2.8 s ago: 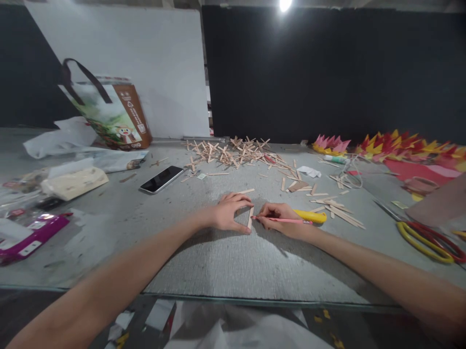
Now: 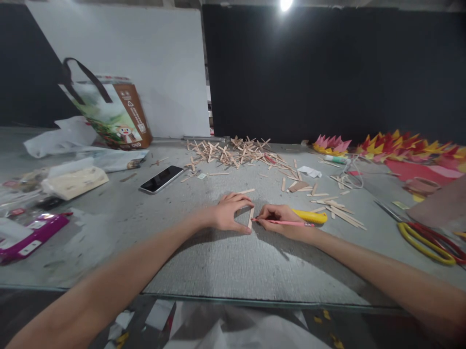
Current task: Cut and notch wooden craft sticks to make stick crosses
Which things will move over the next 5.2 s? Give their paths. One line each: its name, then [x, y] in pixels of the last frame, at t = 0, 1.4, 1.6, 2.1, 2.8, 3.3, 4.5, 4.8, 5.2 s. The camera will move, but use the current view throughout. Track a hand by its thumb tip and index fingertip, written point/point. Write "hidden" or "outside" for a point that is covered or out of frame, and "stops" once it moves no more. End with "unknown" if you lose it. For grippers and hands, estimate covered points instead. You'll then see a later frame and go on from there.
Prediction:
pink pencil: [283, 222] [283, 222] [283, 221] [283, 221] [284, 222] [293, 221] [281, 217] stops
right hand: [258, 222]/[263, 225] [259, 222]/[264, 224] [259, 222]/[263, 223] [259, 222]/[264, 224] [258, 222]/[264, 225] [267, 212]/[263, 212] [254, 218]/[258, 221] stops

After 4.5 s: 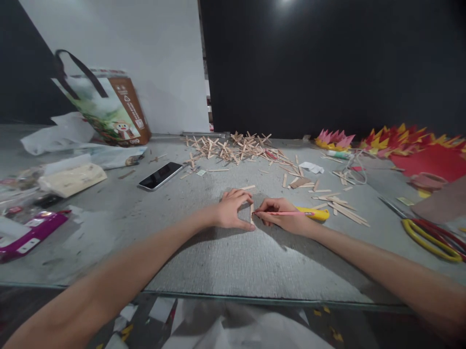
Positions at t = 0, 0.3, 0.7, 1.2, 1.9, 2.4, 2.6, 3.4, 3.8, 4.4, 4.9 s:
pink pencil: [282, 213] [282, 213] [283, 215] [282, 214] [283, 215] [284, 215] [284, 216] [297, 209] [296, 210] [298, 210] [296, 214]
wooden craft stick: [251, 213] [251, 213] [251, 214] [252, 214] [251, 214] [252, 214] [251, 214] [255, 206] [253, 205] [268, 224] [266, 221]
left hand: [256, 232]/[254, 207] [256, 232]/[254, 207] [255, 232]/[254, 207] [256, 232]/[254, 206] [256, 232]/[255, 207] [256, 232]/[255, 207] [255, 232]/[254, 207] [257, 226]/[260, 193] [256, 224]/[257, 193] [252, 211]/[256, 206] [256, 218]/[253, 216]
right hand: [255, 215]/[259, 218] [254, 215]/[259, 218] [255, 216]/[260, 218] [255, 216]/[260, 218] [255, 216]/[260, 219] [254, 215]/[260, 219] [255, 215]/[260, 218] [268, 198]/[269, 200] [268, 199]/[269, 201] [267, 199]/[269, 201] [270, 200]/[267, 198]

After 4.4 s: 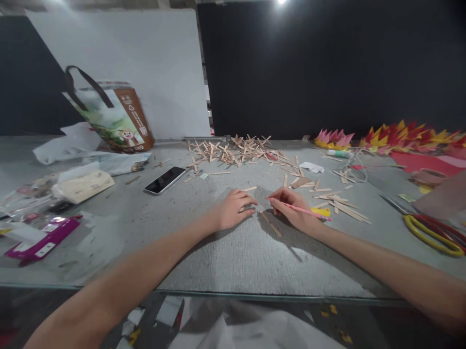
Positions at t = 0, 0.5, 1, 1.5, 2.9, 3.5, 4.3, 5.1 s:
pink pencil: [299, 209] [297, 213] [277, 220] stops
yellow and black utility knife: [315, 211] [315, 211] [298, 206] [298, 202] [283, 211] [282, 212] [276, 213] [269, 198]
wooden craft stick: [271, 224] [269, 221] [262, 219] [262, 218] [266, 220] [265, 221] [262, 219] [249, 198]
left hand: [255, 212]/[258, 207] [258, 218]/[256, 216] [252, 216]/[250, 216] [253, 217]/[251, 216] [257, 218]/[257, 219] [257, 218]/[257, 218] [245, 193]/[248, 193] [224, 182]/[226, 174]
right hand: [269, 199]/[270, 201] [271, 201]/[269, 198] [294, 210]/[287, 202] [300, 207]/[291, 204] [279, 215]/[271, 219] [279, 215]/[272, 219] [276, 214]/[276, 217] [269, 199]/[265, 200]

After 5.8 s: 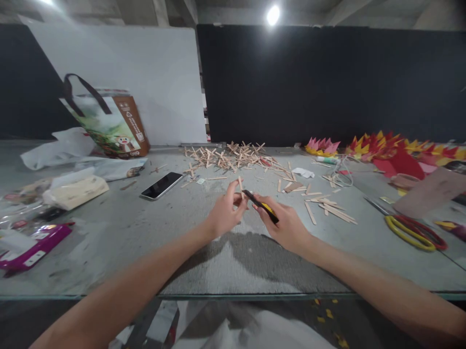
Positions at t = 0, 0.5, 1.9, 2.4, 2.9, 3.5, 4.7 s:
wooden craft stick: [241, 189] [239, 194] [241, 196] [242, 197] [242, 197] [242, 196] [217, 186]
left hand: [248, 200]/[245, 182] [244, 204]/[246, 188] [241, 206]/[248, 191] [242, 208]/[250, 193] [241, 208]/[249, 192] [244, 206]/[249, 189] [225, 190]/[225, 177]

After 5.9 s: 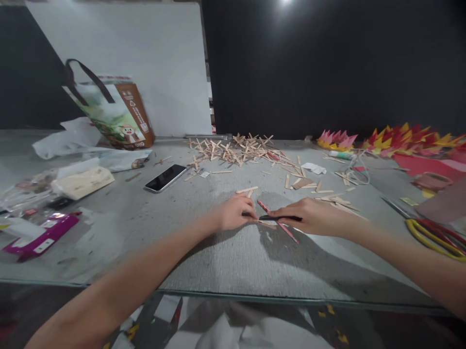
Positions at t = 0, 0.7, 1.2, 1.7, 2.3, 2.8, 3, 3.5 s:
yellow and black utility knife: [280, 218] [282, 219] [282, 220] [282, 220] [276, 218] [268, 218] [264, 218] [267, 192]
wooden craft stick: [266, 223] [266, 224] [266, 224] [266, 224] [263, 225] [260, 224] [259, 224] [249, 193]
left hand: [258, 223]/[257, 223] [258, 222]/[259, 224] [259, 222]/[260, 224] [259, 223]/[260, 224] [258, 222]/[258, 224] [250, 206]/[251, 205] [240, 185]/[243, 176] [221, 182]/[226, 169]

